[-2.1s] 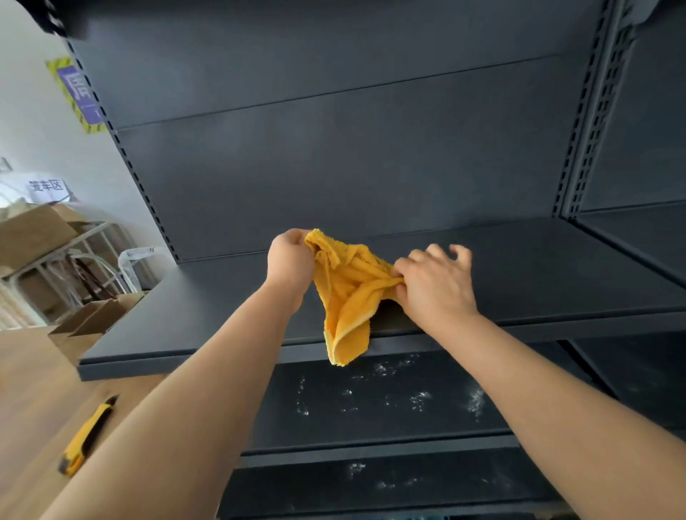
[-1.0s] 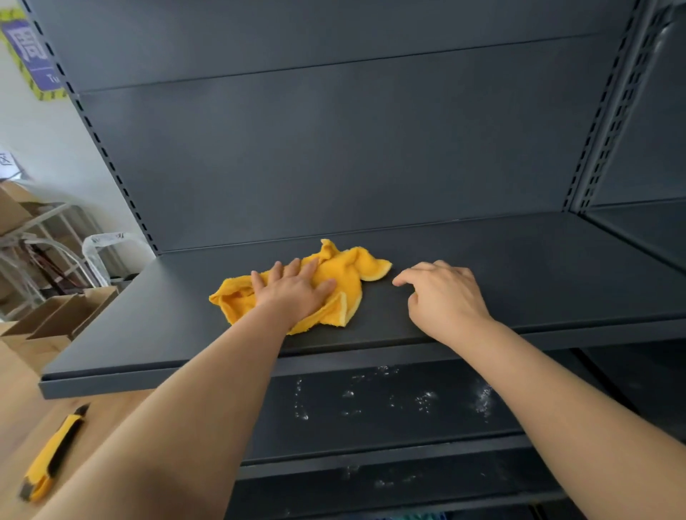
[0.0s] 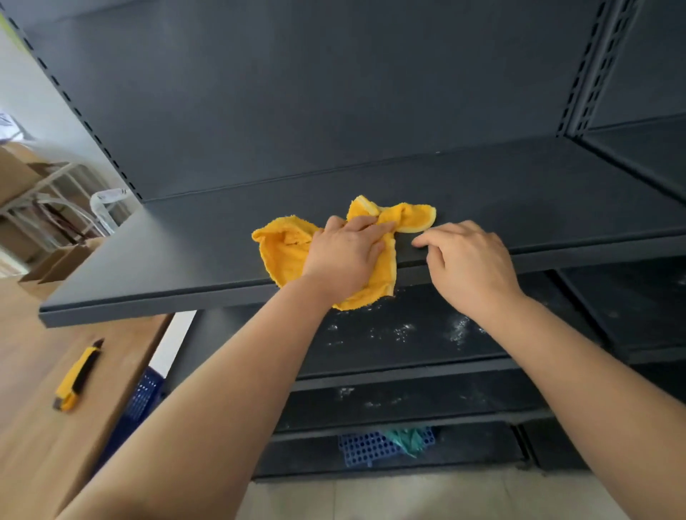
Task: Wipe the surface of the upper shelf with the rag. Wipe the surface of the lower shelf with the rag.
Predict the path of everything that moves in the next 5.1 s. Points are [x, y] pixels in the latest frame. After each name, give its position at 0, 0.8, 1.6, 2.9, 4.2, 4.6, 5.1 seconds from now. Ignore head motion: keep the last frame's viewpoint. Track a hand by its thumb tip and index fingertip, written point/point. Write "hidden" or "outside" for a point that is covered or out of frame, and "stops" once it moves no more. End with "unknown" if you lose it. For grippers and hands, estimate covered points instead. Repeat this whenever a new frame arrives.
yellow rag: [338, 254] [243, 421] [229, 351] [209, 323] [286, 326] [280, 311] [339, 309]
left hand: [381, 236]/[393, 217] [232, 383]/[247, 375] [262, 345]/[251, 330] [230, 318]/[220, 308] [310, 322]/[300, 306] [303, 303]/[290, 292] [369, 308]/[363, 291]
right hand: [434, 244]/[414, 240] [338, 398]/[326, 390] [318, 359]/[318, 351] [311, 342]/[301, 328] [375, 348]/[374, 334] [378, 342]/[373, 332] [411, 356]/[398, 339]

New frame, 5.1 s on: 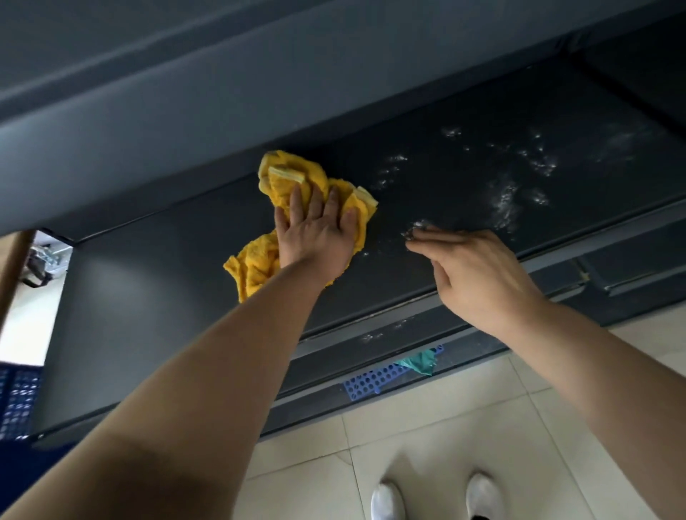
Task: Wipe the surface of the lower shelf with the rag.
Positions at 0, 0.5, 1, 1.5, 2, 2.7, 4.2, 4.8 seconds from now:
yellow rag: [300, 220] [397, 239] [380, 247] [386, 190] [492, 177] [447, 235] [543, 111] [605, 133]
left hand: [351, 206]/[332, 183] [425, 227]/[404, 184] [288, 236]/[273, 196] [321, 206]/[313, 177] [348, 218]/[339, 192] [320, 243]/[320, 206] [453, 164]/[447, 131] [449, 177]/[439, 146]
right hand: [440, 267]/[410, 245] [503, 232]/[462, 204] [338, 262]/[343, 206] [367, 178]/[371, 149] [482, 166]/[489, 140] [393, 252]/[425, 204] [531, 99]/[539, 76] [599, 126]/[600, 112]

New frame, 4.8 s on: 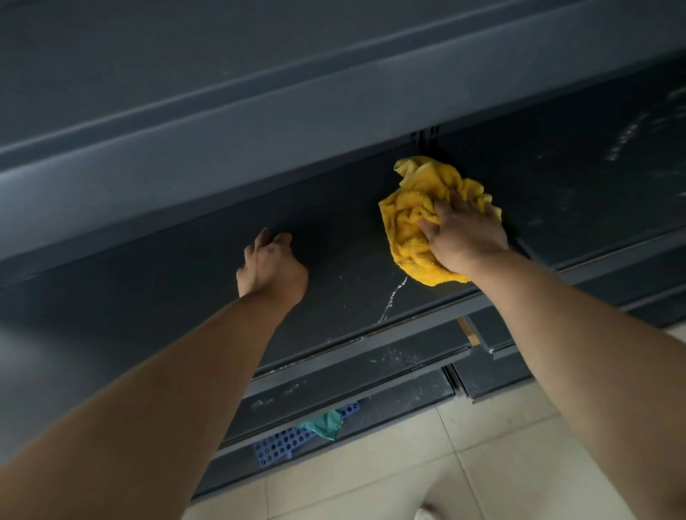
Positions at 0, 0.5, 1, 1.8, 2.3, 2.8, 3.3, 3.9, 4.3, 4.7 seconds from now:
yellow rag: [434, 220] [345, 266] [345, 303] [424, 290] [432, 370] [426, 295] [478, 257] [508, 198] [528, 158] [581, 139]
left hand: [284, 260]/[285, 228] [224, 290]/[229, 252] [262, 294]/[267, 257] [280, 330]/[296, 289] [295, 317]/[312, 290] [376, 267]/[370, 230] [492, 234]/[477, 204] [548, 192]/[517, 159] [565, 151]/[541, 120] [615, 135]/[595, 105]
right hand: [421, 216]/[434, 199] [301, 284]/[331, 248] [324, 317]/[340, 287] [397, 323]/[413, 304] [405, 351]/[375, 303] [459, 246]/[441, 217] [654, 234]/[616, 211] [675, 194]/[651, 179] [683, 174]/[649, 168] outside

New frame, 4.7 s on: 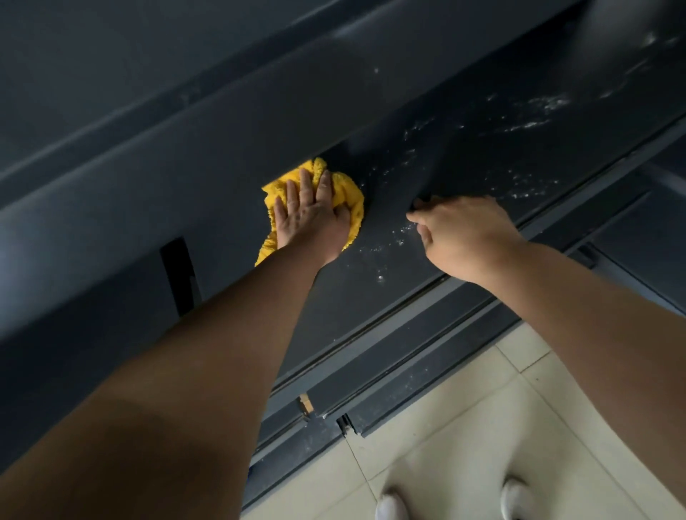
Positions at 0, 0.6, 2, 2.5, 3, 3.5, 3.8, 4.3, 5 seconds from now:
yellow rag: [313, 209] [328, 269] [333, 197] [412, 142] [484, 124] [389, 208] [326, 279] [471, 185] [558, 150]
left hand: [340, 202]/[321, 167] [369, 273]/[341, 232] [366, 181]/[334, 157] [447, 130]/[415, 107] [512, 131]/[499, 98] [427, 210]/[402, 181] [364, 262]/[323, 242] [522, 170]/[469, 154] [465, 170]/[441, 137]
right hand: [427, 223]/[411, 215] [436, 232]/[408, 205] [482, 184]/[463, 179] [583, 138]/[546, 137] [588, 144]/[545, 125] [556, 190]/[509, 179] [558, 188]/[513, 174] [635, 137]/[593, 131] [548, 203]/[507, 148]

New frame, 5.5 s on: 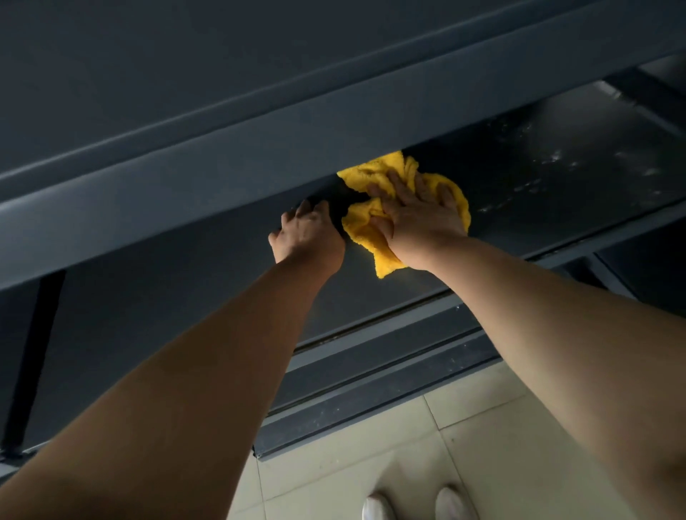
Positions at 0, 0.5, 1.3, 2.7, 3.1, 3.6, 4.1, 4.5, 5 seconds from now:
yellow rag: [399, 209] [446, 192] [407, 291] [588, 182] [684, 170] [557, 169] [520, 143] [593, 123] [682, 152]
left hand: [321, 233]/[323, 201] [369, 242]/[355, 206] [304, 257]/[281, 240] [479, 210]/[472, 178] [500, 204]/[490, 176] [452, 193]/[445, 168] [422, 160]/[417, 145] [453, 172]/[460, 148] [503, 200]/[492, 183]
right hand: [373, 212]/[373, 177] [431, 197]/[422, 174] [395, 302]/[362, 291] [568, 192]/[544, 165] [672, 191]/[645, 148] [544, 203]/[508, 171] [487, 138]/[465, 109] [570, 125]/[547, 94] [665, 171]/[639, 125]

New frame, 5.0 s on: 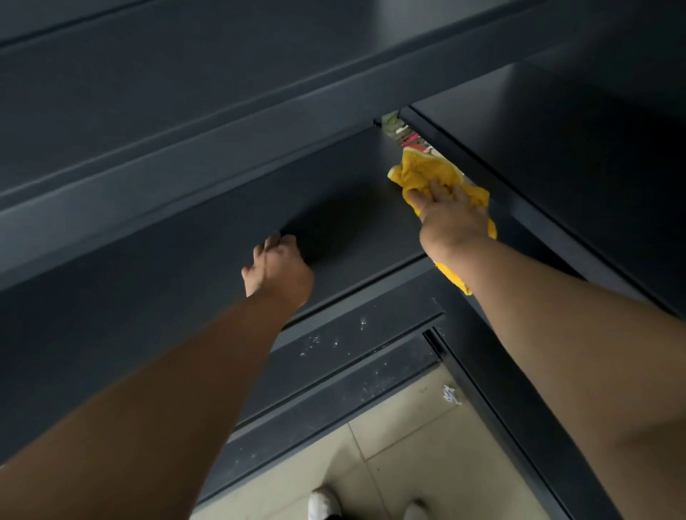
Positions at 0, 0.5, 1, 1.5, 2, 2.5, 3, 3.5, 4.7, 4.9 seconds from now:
yellow rag: [443, 204] [429, 269] [288, 516] [282, 515] [324, 443] [324, 353] [329, 341] [316, 314] [342, 286] [379, 289]
left hand: [292, 261]/[292, 243] [267, 324]/[284, 287] [188, 476]/[224, 466] [243, 469]/[268, 486] [308, 425]/[316, 412] [289, 344]/[278, 333] [334, 327]/[304, 305] [337, 297]/[315, 279] [362, 275]/[349, 259] [402, 281]/[394, 263]
right hand: [432, 221]/[411, 182] [430, 293]/[403, 249] [291, 474]/[271, 431] [281, 506]/[277, 446] [330, 442]/[308, 392] [365, 344]/[345, 331] [373, 320]/[362, 315] [387, 313]/[369, 303] [435, 324]/[416, 315] [451, 322]/[433, 310]

